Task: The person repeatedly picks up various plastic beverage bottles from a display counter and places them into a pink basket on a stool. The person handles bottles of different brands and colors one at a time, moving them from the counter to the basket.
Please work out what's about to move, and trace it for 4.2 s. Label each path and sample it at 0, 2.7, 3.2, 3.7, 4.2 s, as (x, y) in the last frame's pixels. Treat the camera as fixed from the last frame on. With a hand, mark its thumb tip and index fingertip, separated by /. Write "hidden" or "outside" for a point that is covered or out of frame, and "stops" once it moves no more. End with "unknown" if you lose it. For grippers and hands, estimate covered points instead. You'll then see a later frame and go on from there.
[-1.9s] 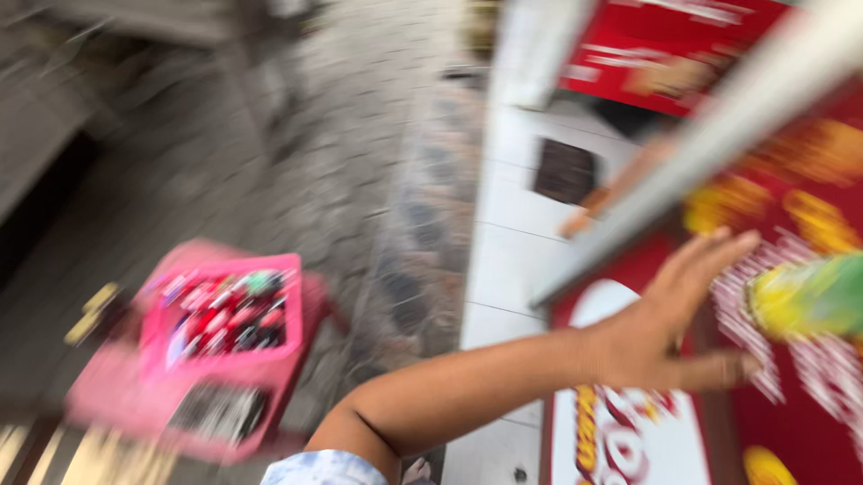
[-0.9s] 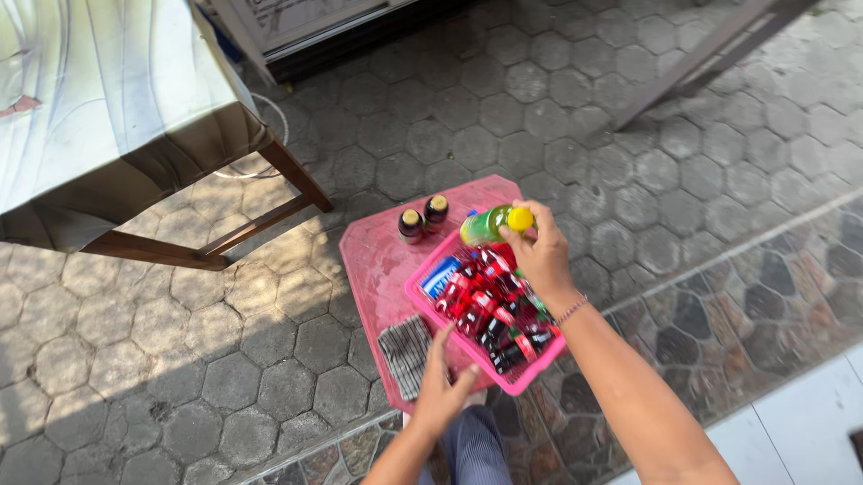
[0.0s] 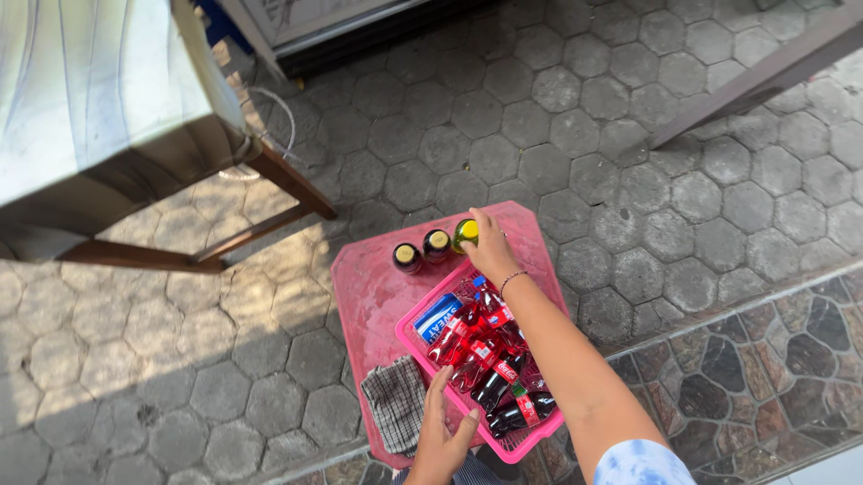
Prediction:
green bottle with yellow cap: (467, 234) (452, 246) stops
green bottle with yellow cap: hidden outside outside (493, 226) (476, 228)
left hand: (474, 412)/(448, 368) outside (515, 426)/(511, 395) (466, 421)/(463, 398) (473, 409)/(469, 387)
right hand: (463, 243)/(472, 208) outside (639, 449)/(659, 414) (495, 228)/(505, 208) (477, 237)/(481, 209)

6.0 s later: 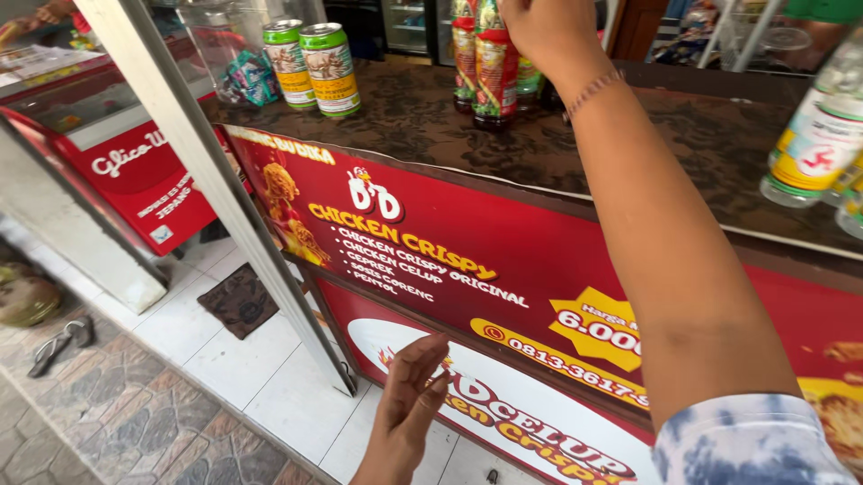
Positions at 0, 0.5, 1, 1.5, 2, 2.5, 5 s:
red-labelled tea bottle with yellow cap: hidden hidden (205, 415) outside outside outside hidden
left hand: (438, 381)/(436, 340) (403, 380)/(398, 345) outside/(220, 482) outside outside outside (430, 307)/(393, 246)

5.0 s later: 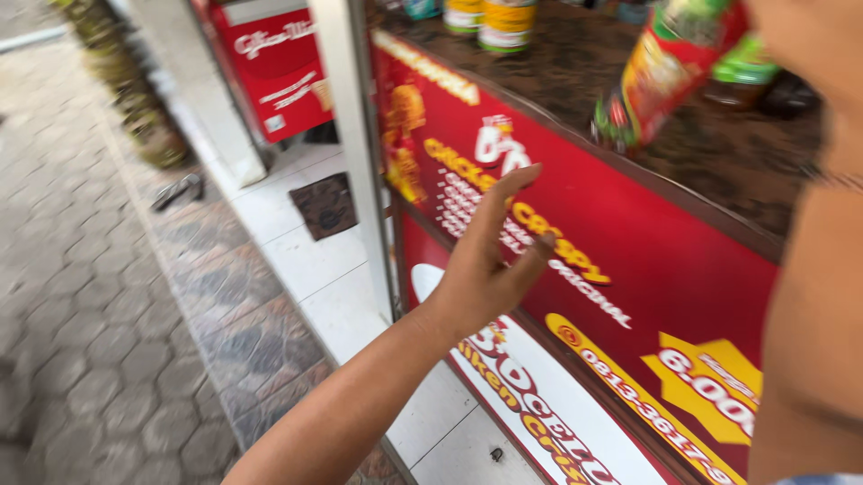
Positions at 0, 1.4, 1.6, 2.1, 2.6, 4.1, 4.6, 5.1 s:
left hand: (551, 246)/(532, 172) outside outside outside outside (573, 341)/(582, 255) (528, 315)/(531, 241) (376, 359)/(325, 282)

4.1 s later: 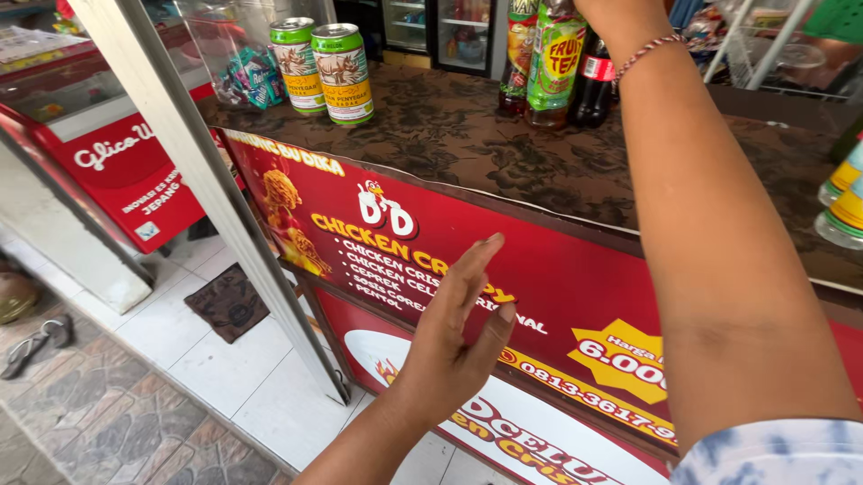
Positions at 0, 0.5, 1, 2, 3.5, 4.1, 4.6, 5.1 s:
cola bottle with red cap: (595, 74) (595, 74) (595, 74) (595, 74) (595, 74) (595, 74) (575, 72) (557, 70)
left hand: (506, 309)/(493, 238) (467, 301)/(452, 241) (345, 384)/(279, 325) outside outside outside/(320, 432) (547, 296)/(523, 220) (468, 265)/(439, 197)

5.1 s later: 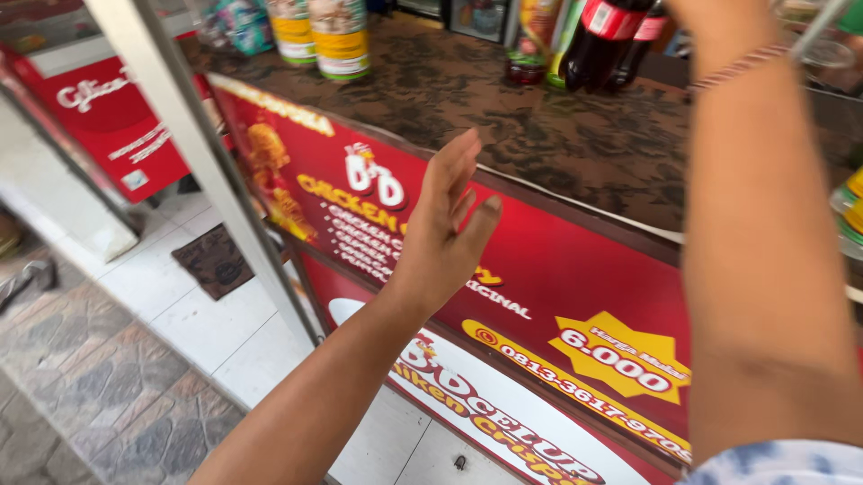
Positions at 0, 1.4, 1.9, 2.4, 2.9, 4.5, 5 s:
cola bottle with red cap: (605, 27) outside outside outside outside stops
red-labelled tea bottle with yellow cap: (533, 34) hidden hidden hidden hidden (531, 66) hidden
left hand: (497, 204)/(476, 131) outside outside outside outside (406, 464)/(385, 396) (386, 469)/(363, 408)
right hand: (619, 22)/outside outside outside outside outside (595, 36)/outside unknown

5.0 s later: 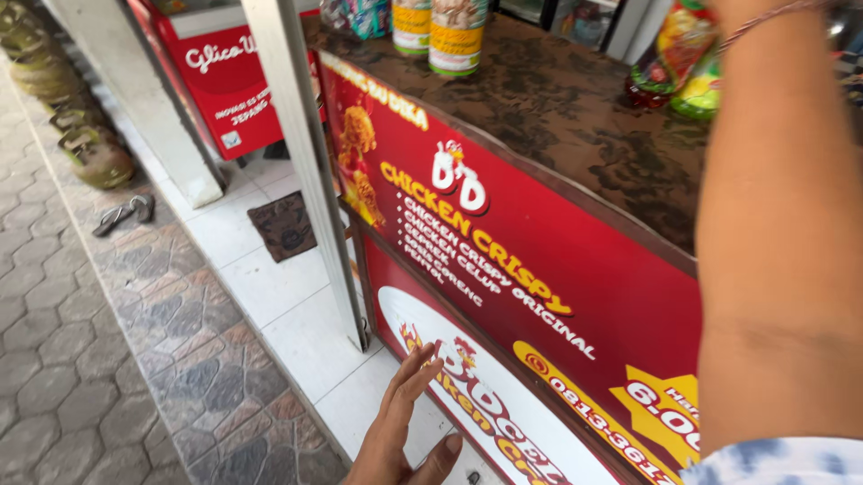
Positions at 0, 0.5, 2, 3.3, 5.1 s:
left hand: (457, 429)/(440, 364) (400, 456)/(375, 378) outside outside (426, 405)/(411, 352)

